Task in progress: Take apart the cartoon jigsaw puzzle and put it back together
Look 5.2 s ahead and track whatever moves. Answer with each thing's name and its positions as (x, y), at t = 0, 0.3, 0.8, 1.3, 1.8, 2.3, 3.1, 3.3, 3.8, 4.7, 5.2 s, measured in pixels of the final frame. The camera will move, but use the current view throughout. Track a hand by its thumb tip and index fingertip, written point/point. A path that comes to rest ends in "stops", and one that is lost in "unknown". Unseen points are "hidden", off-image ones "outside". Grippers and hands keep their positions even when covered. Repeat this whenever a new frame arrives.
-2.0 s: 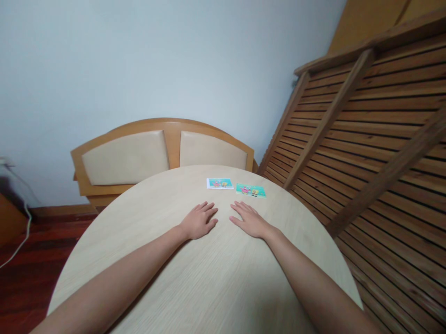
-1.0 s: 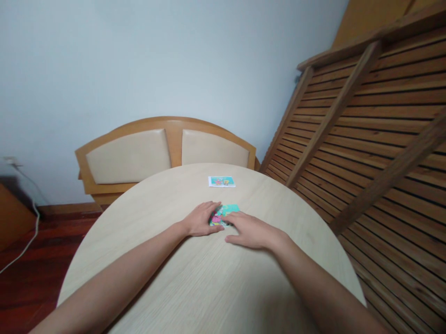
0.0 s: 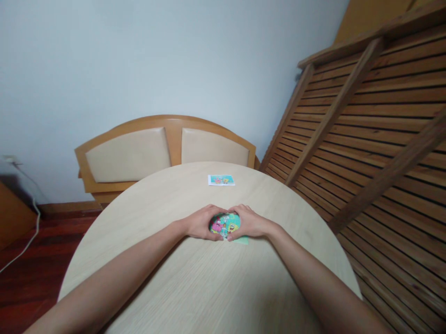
cartoon jigsaw puzzle: (228, 226) (231, 234) (234, 236) (235, 237) (235, 235) (236, 232) (234, 227) (231, 224) (233, 225) (228, 225) (227, 227)
left hand: (222, 240)/(230, 213) (224, 247)/(232, 216) (224, 250)/(231, 214) (225, 249)/(231, 214) (225, 244)/(230, 213) (227, 241)/(228, 222) (225, 233)/(220, 223) (223, 225)/(219, 223) (225, 228)/(226, 214) (222, 210)/(218, 214) (208, 234)/(209, 214)
right hand: (229, 242)/(228, 213) (226, 219)/(232, 218) (231, 217)/(236, 222) (230, 221)/(234, 226) (226, 221)/(230, 222) (232, 228)/(232, 223) (226, 216)/(225, 213) (228, 227)/(226, 215) (252, 255)/(237, 222) (227, 239)/(220, 215) (232, 219)/(227, 220)

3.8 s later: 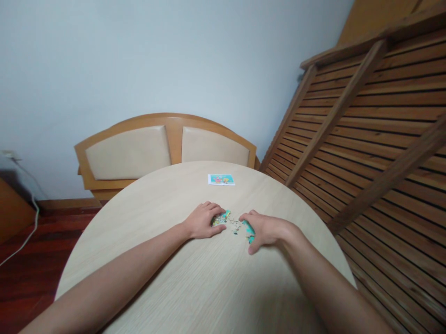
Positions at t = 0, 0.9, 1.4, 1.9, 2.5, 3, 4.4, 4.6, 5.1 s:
cartoon jigsaw puzzle: (233, 225) (228, 225) (226, 227) (225, 227) stops
left hand: (225, 228)/(226, 214) (222, 210)/(218, 214) (207, 233)/(209, 214) (207, 228)/(210, 227) (210, 240)/(214, 223) (211, 233)/(215, 224) (203, 233)/(205, 227) (203, 232)/(205, 231) (220, 236)/(224, 218)
right hand: (251, 255)/(237, 222) (227, 239)/(220, 214) (232, 219)/(226, 219) (247, 244)/(238, 222) (242, 235)/(245, 229) (243, 234)/(239, 225) (242, 235)/(246, 232) (242, 236)/(244, 234) (235, 221)/(228, 220)

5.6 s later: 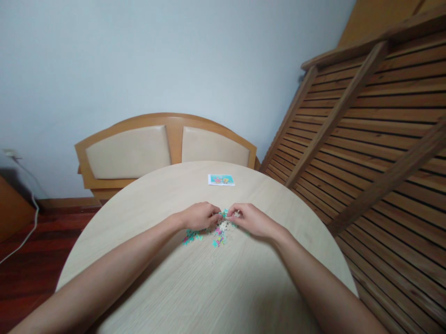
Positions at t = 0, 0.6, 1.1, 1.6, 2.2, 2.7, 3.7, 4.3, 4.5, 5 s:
cartoon jigsaw puzzle: (221, 227) (221, 228) (220, 227) (220, 225) (216, 226) (217, 226) (213, 222) (214, 224) (214, 225) (213, 228)
left hand: (220, 217)/(214, 224) (222, 216)/(216, 229) (210, 241)/(216, 219) (214, 233)/(213, 222) (211, 231)/(213, 220) (206, 229)/(212, 217) (202, 228)/(208, 219) (205, 226)/(208, 224) stops
right hand: (229, 217)/(228, 218) (226, 217)/(226, 219) (221, 238)/(217, 217) (228, 221)/(218, 220) (230, 226)/(219, 221) (231, 225)/(223, 221) (218, 224)/(215, 219) (224, 218)/(219, 219) (223, 219)/(219, 220) (221, 228)/(221, 225)

